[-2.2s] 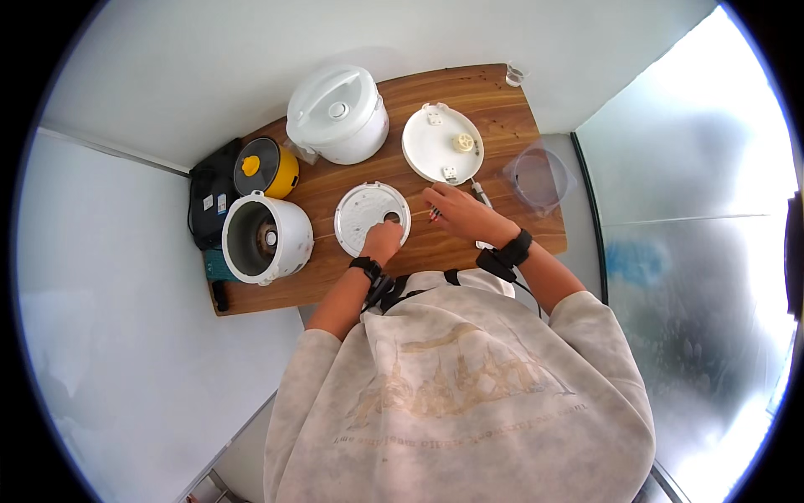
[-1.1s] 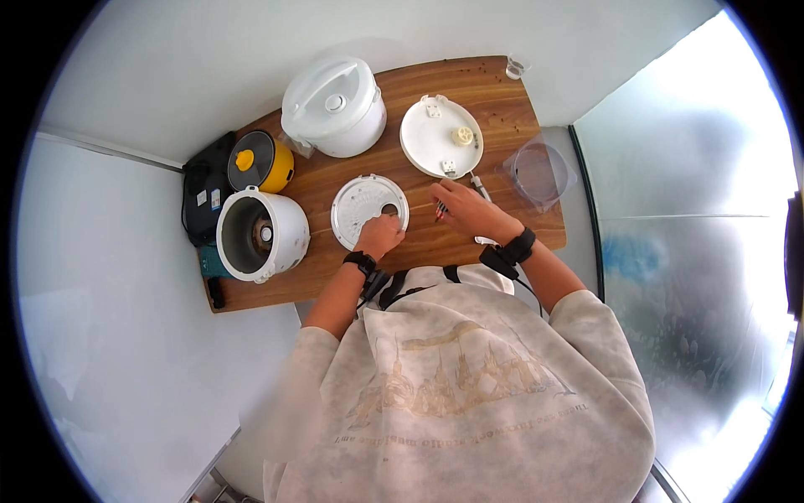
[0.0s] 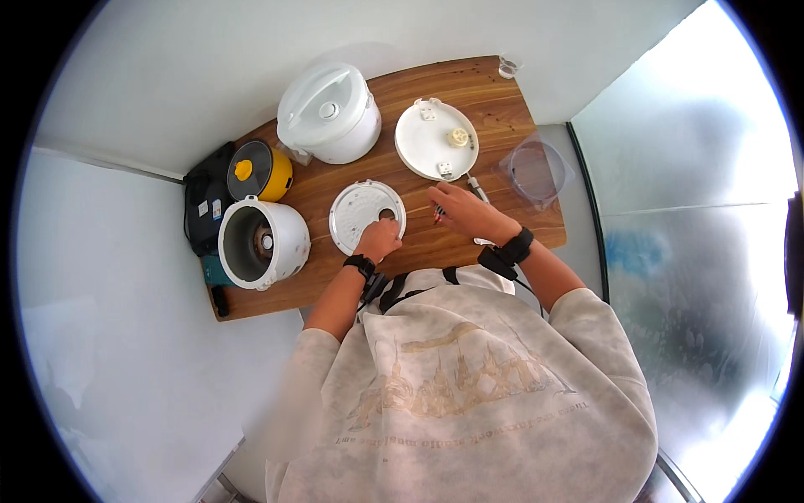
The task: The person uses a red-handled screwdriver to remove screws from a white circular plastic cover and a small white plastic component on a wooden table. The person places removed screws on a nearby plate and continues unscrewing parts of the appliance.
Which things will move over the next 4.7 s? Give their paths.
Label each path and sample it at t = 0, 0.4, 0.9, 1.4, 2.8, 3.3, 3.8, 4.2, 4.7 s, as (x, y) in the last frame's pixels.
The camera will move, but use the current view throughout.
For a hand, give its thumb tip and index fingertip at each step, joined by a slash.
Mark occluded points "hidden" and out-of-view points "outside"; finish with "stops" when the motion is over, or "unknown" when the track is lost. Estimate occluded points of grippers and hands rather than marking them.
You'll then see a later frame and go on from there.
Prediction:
red-handled screwdriver with flag pattern: (438, 213) (440, 213) (439, 223) (421, 234) stops
right hand: (444, 215)/(434, 203) (446, 215)/(435, 203) (441, 211)/(445, 196) (424, 220)/(432, 210) (401, 231)/(398, 229) (398, 237)/(398, 235) (397, 241)/(389, 237) (398, 235)/(384, 220) (394, 240)/(386, 233)

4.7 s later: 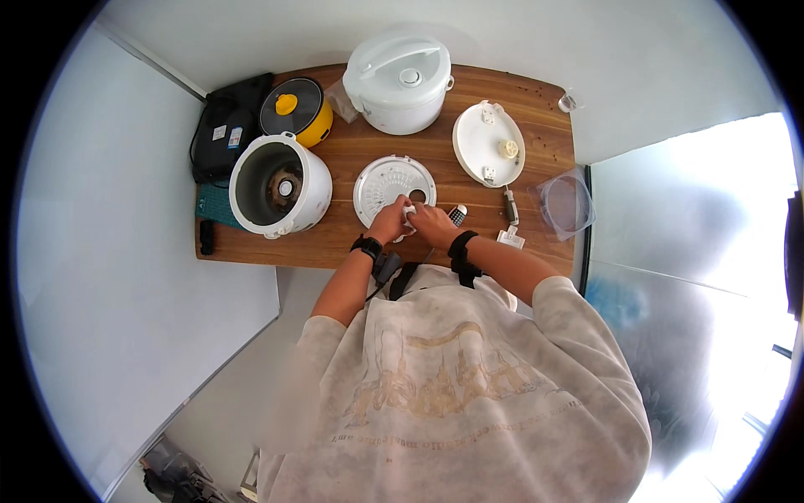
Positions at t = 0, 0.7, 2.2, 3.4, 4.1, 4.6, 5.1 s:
left hand: (412, 231)/(407, 205) (412, 232)/(407, 206) (411, 233)/(407, 207) (410, 232)/(405, 206) (412, 229)/(404, 203) (383, 209)/(380, 200) (372, 208)/(368, 201)
right hand: (416, 225)/(409, 216) (419, 220)/(409, 202) (417, 224)/(410, 214) (423, 220)/(417, 215) (420, 218)/(420, 219) (439, 199)/(440, 195) (451, 213)/(466, 203)

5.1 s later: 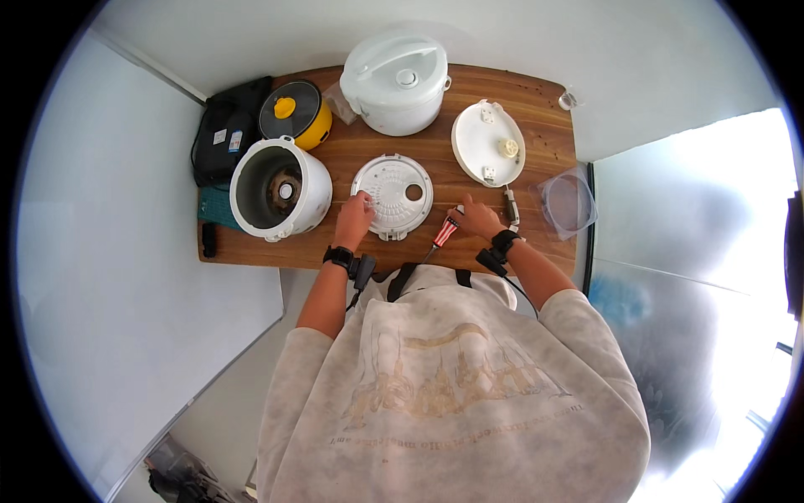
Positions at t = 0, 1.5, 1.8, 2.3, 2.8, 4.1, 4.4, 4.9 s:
red-handled screwdriver with flag pattern: (446, 231) (477, 177) (472, 177) (463, 176) (460, 172) (464, 162) (468, 155) (445, 160)
small metal screw: hidden (402, 185) (396, 179) (387, 176) (380, 168) (386, 159) (408, 156) (417, 170)
left hand: (373, 210)/(369, 202) (393, 186)/(397, 180) (391, 183)/(393, 178) (382, 176)/(386, 172) (374, 170)/(378, 164) (383, 167)/(385, 150) (375, 186)/(374, 179) (370, 227)/(351, 197)
right hand: (452, 213)/(468, 203) (502, 170)/(497, 161) (497, 163)/(494, 175) (473, 188)/(483, 163) (475, 179)/(485, 166) (484, 170)/(487, 150) (484, 161)/(494, 142) (440, 162)/(451, 146)

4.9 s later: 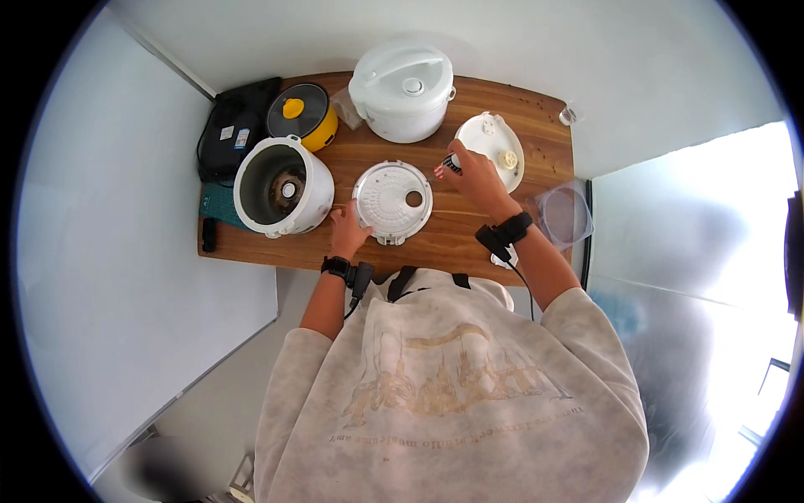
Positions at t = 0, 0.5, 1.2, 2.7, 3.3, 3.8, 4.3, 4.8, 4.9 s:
red-handled screwdriver with flag pattern: (447, 166) (445, 169) (438, 169) (427, 170) (433, 175) (439, 173) (432, 171) (440, 171) (433, 172)
left hand: (370, 230)/(354, 200) (372, 236)/(361, 204) (373, 235)/(363, 207) (374, 229)/(366, 212) (374, 226)/(370, 214) stops
right hand: (442, 169)/(454, 154) (442, 172)/(451, 158) (435, 173)/(443, 157) (430, 166)/(430, 148) (433, 175)/(435, 155) (441, 175)/(453, 158) (430, 167)/(444, 152) (437, 172)/(455, 159) (427, 171)/(441, 155)

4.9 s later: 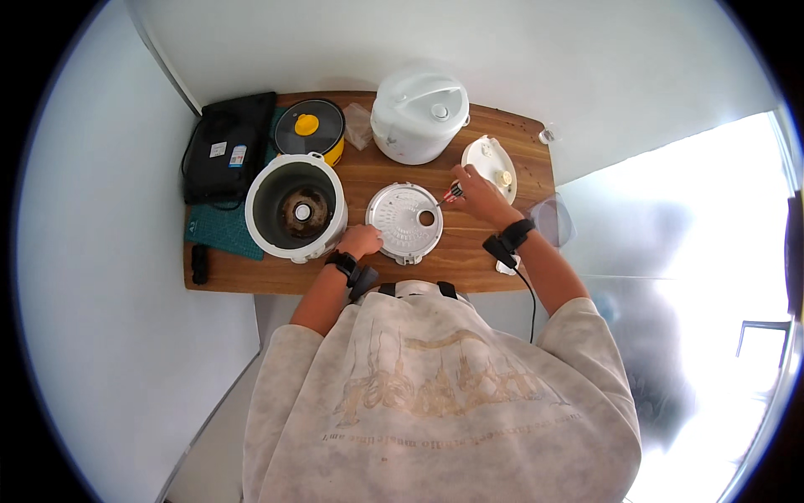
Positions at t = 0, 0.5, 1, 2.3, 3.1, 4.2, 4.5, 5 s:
red-handled screwdriver with flag pattern: (452, 192) (449, 195) (450, 195) (435, 206) (428, 210) (437, 204) (429, 204) (429, 201)
left hand: (379, 243)/(377, 238) (379, 242)/(373, 239) (393, 200)/(393, 196) (388, 224)/(391, 221) (382, 230)/(384, 226) (388, 222)/(391, 220) (387, 224)/(391, 224) (380, 226)/(385, 225)
right hand: (448, 192)/(459, 177) (445, 196)/(457, 177) (448, 199)/(461, 187) (448, 203)/(455, 194) (444, 207)/(450, 193) (451, 207)/(456, 183) (451, 209)/(448, 185) (445, 205)/(450, 184)

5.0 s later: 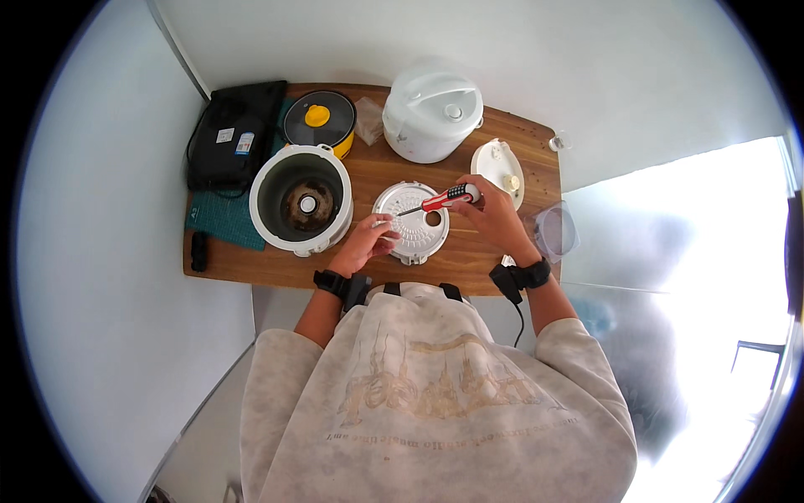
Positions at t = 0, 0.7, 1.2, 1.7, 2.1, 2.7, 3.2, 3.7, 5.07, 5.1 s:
red-handled screwdriver with flag pattern: (440, 201) (417, 223) (417, 224) (415, 225) stops
small metal screw: (397, 215) (396, 238) (397, 238) (395, 239) hidden hidden hidden hidden hidden hidden
right hand: (455, 206)/(461, 185) (424, 230)/(425, 208) (424, 231)/(427, 209) (421, 231)/(423, 209) (411, 238)/(414, 216) (403, 230)/(401, 209) (410, 228)/(408, 209) (415, 227)/(413, 205) (414, 239)/(411, 215) (414, 238)/(412, 215)

